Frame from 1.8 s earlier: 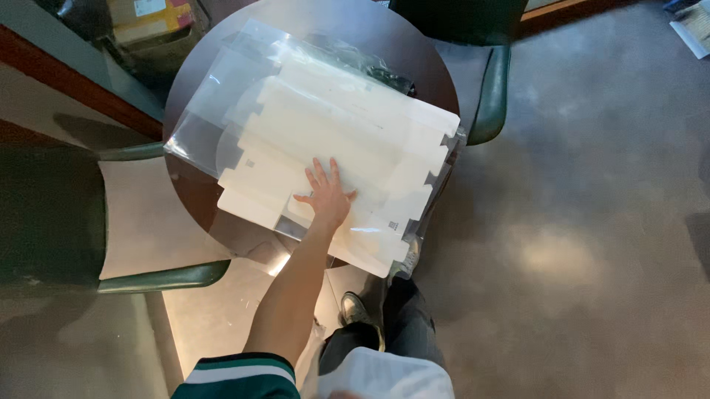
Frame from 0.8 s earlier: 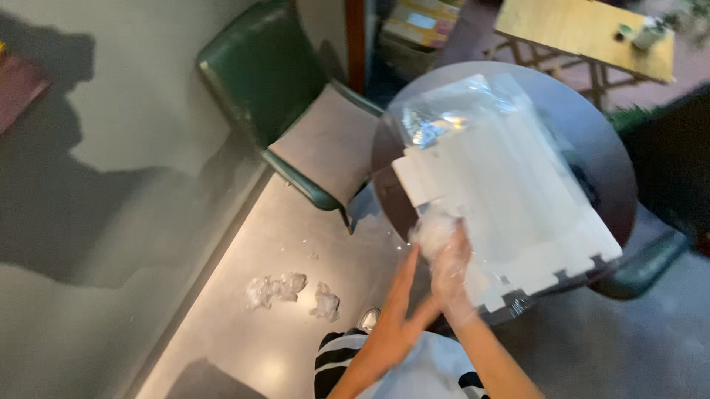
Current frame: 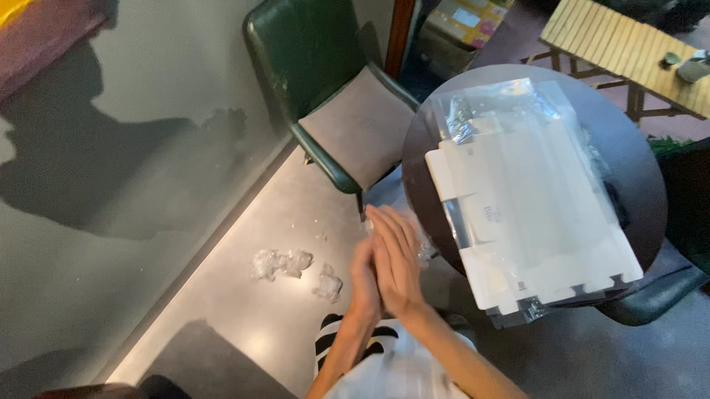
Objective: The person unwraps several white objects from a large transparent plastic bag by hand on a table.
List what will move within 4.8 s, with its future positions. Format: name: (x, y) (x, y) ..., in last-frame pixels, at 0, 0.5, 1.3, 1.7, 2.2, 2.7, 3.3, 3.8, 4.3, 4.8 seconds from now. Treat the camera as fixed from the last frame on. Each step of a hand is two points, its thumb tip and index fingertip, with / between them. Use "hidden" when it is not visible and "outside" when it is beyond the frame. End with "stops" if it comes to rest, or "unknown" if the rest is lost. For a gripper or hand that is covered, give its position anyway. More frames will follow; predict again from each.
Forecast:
large clear plastic sheet: (521, 205) (521, 205) (521, 205) (531, 209) (621, 188) (678, 121) (642, 63) (512, 2) (527, 44) (542, 86)
crumpled clear plastic film: (390, 238) (321, 276) (319, 272) (319, 272) (319, 272) hidden hidden hidden hidden hidden
left hand: (374, 240)/(370, 227) (318, 265)/(327, 280) (348, 275)/(355, 271) (425, 268)/(422, 255) (497, 265)/(504, 210) (640, 121)/outside outside outside unknown
right hand: (422, 234)/(415, 209) (378, 266)/(368, 253) (544, 319)/(546, 321) (551, 304)/(549, 307) (613, 256)/(603, 265) outside outside/(683, 109) (496, 285)/(500, 266) (514, 238)/(498, 235) (585, 230)/(571, 222)

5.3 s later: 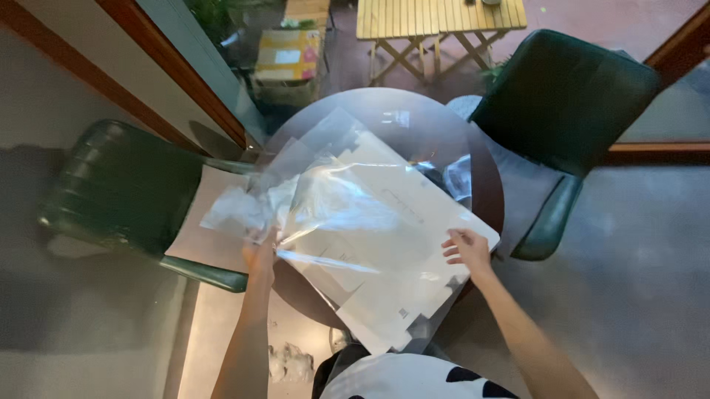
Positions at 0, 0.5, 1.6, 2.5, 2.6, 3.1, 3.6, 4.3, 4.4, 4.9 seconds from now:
large clear plastic sheet: (361, 194) (338, 217) (348, 210) (340, 201) (339, 201) (339, 202) (334, 202) (339, 204) stops
left hand: (276, 231)/(262, 232) (298, 308)/(287, 277) (334, 280)/(343, 276) (375, 254)/(377, 255) (375, 252)/(377, 258) (373, 257)/(373, 258) (382, 261)/(380, 262) (384, 268)/(382, 271) (385, 269)/(383, 272) (381, 272)/(380, 276)
right hand: (451, 233)/(449, 232) (460, 263)/(453, 256) (428, 268)/(425, 270) (387, 270)/(388, 268) (387, 269)/(387, 267) (379, 271)/(381, 272) (380, 279)/(376, 274) (380, 285)/(378, 281) stops

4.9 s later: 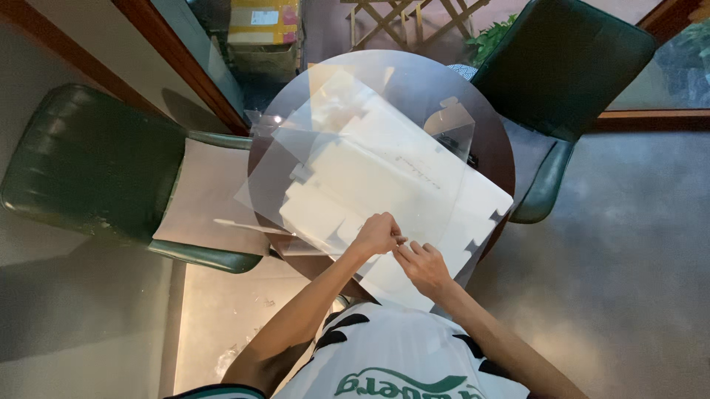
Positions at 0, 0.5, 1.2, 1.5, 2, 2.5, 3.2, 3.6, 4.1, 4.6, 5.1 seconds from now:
large clear plastic sheet: (357, 175) (356, 177) (359, 176) (356, 176) (356, 177) (356, 178) (358, 180) (359, 179) (357, 177) (362, 179) (385, 177)
left hand: (400, 241)/(399, 245) (389, 247)/(389, 240) (397, 241)/(400, 237) (397, 243)/(399, 239) (390, 248)/(394, 245) (394, 243)/(400, 243) (394, 247)/(398, 246) (391, 248)/(396, 246) (387, 246)/(393, 252) (388, 249)/(393, 251) (397, 242)/(406, 238)
right hand: (402, 254)/(399, 254) (398, 253)/(397, 255) (400, 254)/(400, 255) (400, 255)/(399, 257) (401, 259)/(399, 260) (401, 257)/(397, 256) (400, 261)/(398, 261) (401, 257)/(398, 257) (399, 252)/(398, 256) (400, 252)/(400, 258) (432, 238)/(428, 242)

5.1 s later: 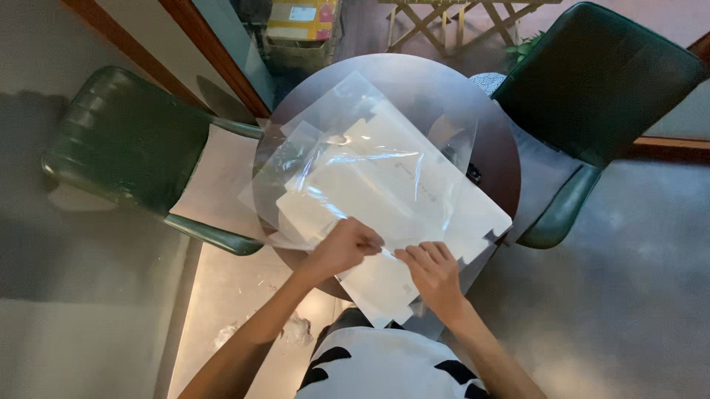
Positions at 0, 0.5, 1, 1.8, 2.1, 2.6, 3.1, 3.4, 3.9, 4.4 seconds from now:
large clear plastic sheet: (366, 186) (348, 193) (345, 200) (353, 201) (353, 201) (354, 201) (356, 199) (349, 200) stops
left hand: (371, 251)/(382, 249) (373, 235)/(371, 243) (388, 243)/(394, 243) (398, 257)/(400, 262) (396, 264)/(399, 263) (388, 264)/(384, 267) (390, 266)/(396, 265) (387, 261)/(393, 257) (385, 257)/(389, 253) (384, 256)/(388, 251)
right hand: (401, 252)/(397, 256) (399, 254)/(394, 258) (398, 255)/(390, 259) (401, 275)/(404, 280) (396, 273)/(402, 280) (397, 272)/(402, 280) (394, 261)/(399, 270) (391, 265)/(391, 263) (393, 264)/(386, 264) (388, 261)/(384, 258)

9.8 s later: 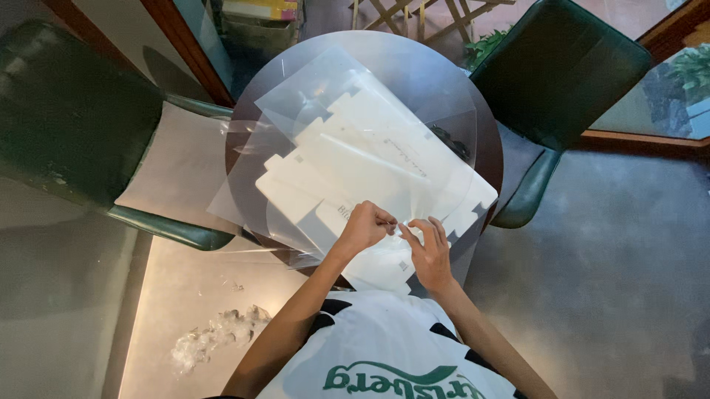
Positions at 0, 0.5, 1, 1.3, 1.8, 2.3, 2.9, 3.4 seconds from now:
left hand: (392, 229)/(398, 222) (389, 227)/(394, 220) (390, 228)/(397, 222) (391, 229)/(397, 222) (392, 228)/(399, 223) (396, 235)/(395, 227) (408, 257)/(402, 259) (398, 261)/(400, 263)
right hand: (404, 229)/(401, 225) (401, 228)/(398, 222) (403, 227)/(398, 225) (402, 224)/(398, 227) (406, 217)/(401, 207) (403, 231)/(406, 225) (415, 254)/(421, 252) (419, 251)/(419, 248)

